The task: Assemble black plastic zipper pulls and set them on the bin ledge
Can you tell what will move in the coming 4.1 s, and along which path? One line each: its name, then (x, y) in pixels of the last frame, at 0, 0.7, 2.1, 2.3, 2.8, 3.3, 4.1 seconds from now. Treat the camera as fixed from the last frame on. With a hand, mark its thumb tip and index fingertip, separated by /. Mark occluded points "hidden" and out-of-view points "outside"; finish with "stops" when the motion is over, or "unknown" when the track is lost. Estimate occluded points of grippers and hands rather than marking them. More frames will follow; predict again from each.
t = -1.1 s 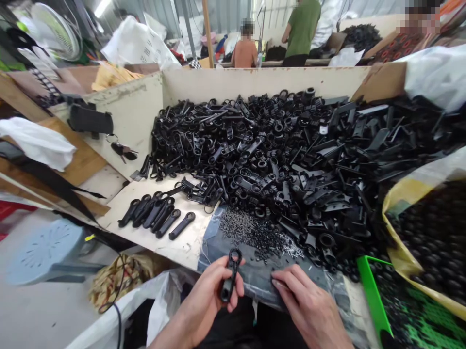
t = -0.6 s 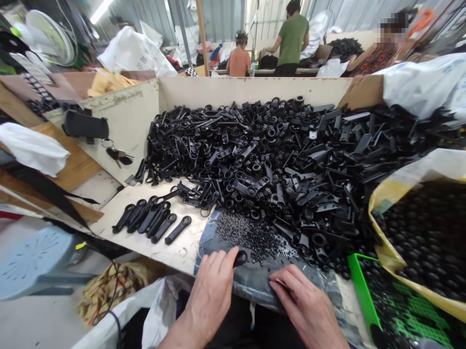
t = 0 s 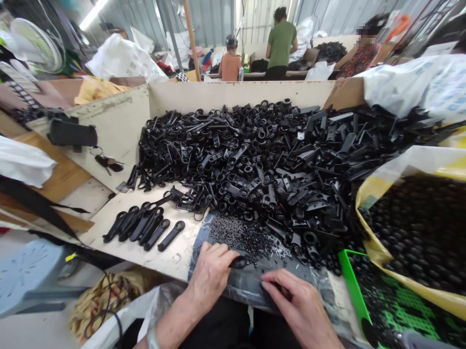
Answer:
black plastic ring-ended pull: (236, 263) (223, 269) (226, 278) (226, 279) (229, 288) (235, 276) (214, 273)
thin metal pick tool: (281, 288) (271, 278) (275, 295) (275, 295) (275, 298) (273, 279) (246, 257)
left hand: (222, 261)/(239, 258) (238, 269)/(239, 278) (245, 278)/(244, 289) (246, 279)/(243, 292) (246, 279)/(241, 290) (249, 280)/(245, 280) (220, 269)/(225, 271)
right hand: (266, 281)/(262, 287) (244, 275)/(242, 277) (251, 291)/(246, 289) (251, 291)/(244, 290) (251, 289)/(245, 288) (257, 273)/(251, 272) (245, 255)/(240, 259)

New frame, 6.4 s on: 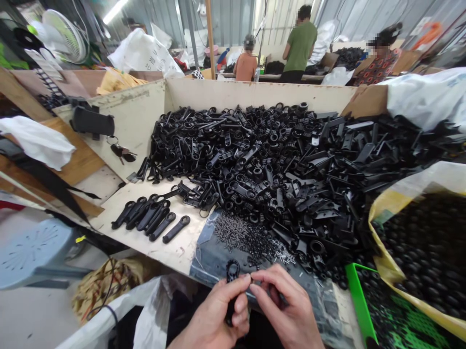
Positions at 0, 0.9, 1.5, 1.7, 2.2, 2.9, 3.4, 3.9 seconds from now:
black plastic ring-ended pull: (232, 286) (245, 283) (244, 283) (241, 278) (240, 276) (233, 269) stops
thin metal pick tool: (277, 295) (272, 293) (270, 301) (267, 298) (254, 295) hidden hidden hidden
left hand: (251, 275)/(240, 290) (252, 305)/(253, 293) (246, 302)/(250, 295) (246, 288)/(249, 290) (245, 276)/(248, 276) (242, 267)/(244, 276) (242, 267)/(244, 275) (242, 268)/(240, 281)
right hand: (255, 284)/(250, 281) (255, 286)/(252, 286) (252, 290)/(248, 294) (252, 291)/(243, 281) (252, 289)/(241, 277) (260, 292)/(243, 274) (261, 294)/(241, 272) (259, 298)/(242, 271)

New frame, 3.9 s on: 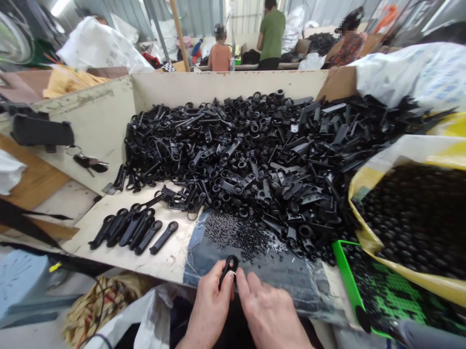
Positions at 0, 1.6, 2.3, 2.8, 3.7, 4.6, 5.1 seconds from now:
black plastic ring-ended pull: (228, 271) (210, 266) (233, 275) (223, 273) (230, 281) (134, 238) (153, 242)
black plastic ring-ended pull: (164, 238) (164, 238) (164, 238) (164, 238) (164, 238) (164, 238) (154, 237)
left hand: (235, 269)/(235, 281) (211, 245)/(224, 250) (229, 258)/(239, 255) (225, 263)/(225, 255) (234, 290)/(237, 271) (141, 243)/(141, 226) (168, 249)/(162, 228)

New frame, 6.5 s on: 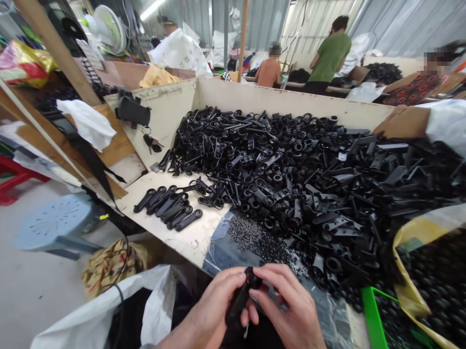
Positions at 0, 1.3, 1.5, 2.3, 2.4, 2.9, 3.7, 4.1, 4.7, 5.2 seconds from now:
black plastic ring-ended pull: (240, 297) (246, 287) (238, 286) (235, 299) (237, 304) (231, 307) (235, 254) (242, 253) (238, 261) (237, 264)
thin metal pick tool: hidden hidden hidden hidden hidden hidden (261, 268) (269, 265) (287, 259) (280, 264)
black plastic ring insert: (253, 279) (253, 282) (243, 279) (242, 293) (243, 299) hidden hidden hidden hidden hidden
left hand: (248, 271)/(256, 277) (243, 294)/(254, 284) (239, 292)/(245, 270) (240, 316)/(245, 302) (239, 320)/(246, 304) (241, 320)/(245, 304) (234, 253)/(236, 258) (236, 254)/(241, 256) (257, 261)/(250, 267) (256, 266)/(249, 275)
right hand: (258, 286)/(254, 275) (251, 284)/(244, 270) (249, 283)/(245, 271) (248, 293)/(242, 281) (248, 296)/(238, 285) (244, 299)/(232, 294) (262, 264)/(258, 269) (266, 263)/(259, 269) (272, 263)/(263, 263) (262, 269)/(254, 270)

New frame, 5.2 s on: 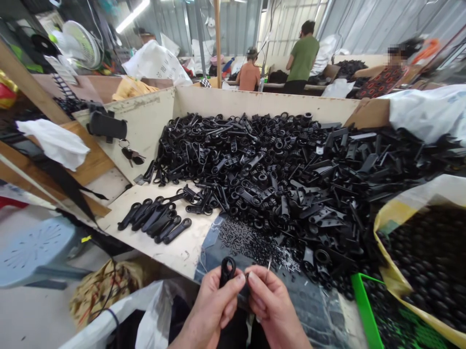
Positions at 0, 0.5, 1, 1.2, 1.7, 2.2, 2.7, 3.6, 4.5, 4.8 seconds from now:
black plastic ring-ended pull: (226, 272) (227, 276) (236, 288) (241, 300) (241, 292) (244, 291) (237, 291) (241, 287) (240, 289) (221, 270)
thin metal pick tool: (269, 266) (271, 287) (278, 297) (281, 295) (264, 296) (264, 301) (248, 304) hidden hidden hidden
left hand: (245, 272)/(241, 282) (248, 276)/(240, 285) (252, 282)/(241, 293) (253, 296)/(253, 293) (246, 305)/(253, 301) (240, 312)/(248, 303) (244, 293)/(246, 305) (247, 281)/(248, 292) (245, 290)/(248, 290) (229, 275)/(227, 267)
right hand: (251, 274)/(245, 275) (250, 282)/(246, 285) (257, 290)/(253, 287) (259, 290)/(256, 287) (253, 294)/(250, 297) (248, 296)/(250, 309) (253, 302)/(241, 294) (272, 317)/(247, 288) (259, 310)/(247, 300) (274, 326)/(256, 300)

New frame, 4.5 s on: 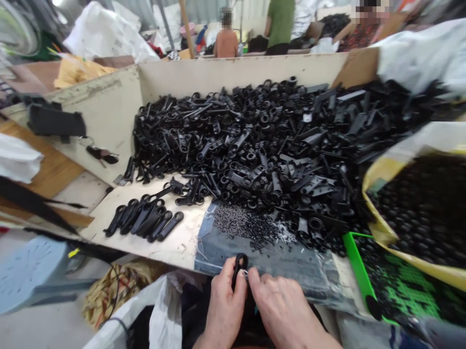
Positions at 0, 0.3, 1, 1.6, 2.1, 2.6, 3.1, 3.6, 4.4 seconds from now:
black plastic ring-ended pull: (239, 269) (218, 257) (216, 265) (221, 257) (217, 254) (205, 252) (221, 257) (211, 256) (231, 266)
thin metal pick tool: hidden hidden (255, 263) (238, 241) (237, 239) (255, 222) (272, 207) (288, 192) (303, 238)
flat black plastic cover plate: hidden hidden hidden hidden hidden hidden (262, 161) (273, 185) (279, 224)
left hand: (243, 270)/(246, 269) (225, 260)/(223, 252) (219, 257)/(225, 247) (223, 262)/(220, 243) (226, 261)/(216, 244) (214, 245)/(214, 233) (227, 250)/(228, 237) (216, 250)/(220, 240) (238, 253)/(241, 250)
right hand: (259, 284)/(247, 277) (274, 295)/(255, 277) (238, 259)/(233, 259) (222, 256)/(228, 263) (215, 249)/(223, 257) (261, 178)/(247, 169) (264, 168)/(262, 164) (279, 187)/(274, 183) (284, 227)/(275, 228)

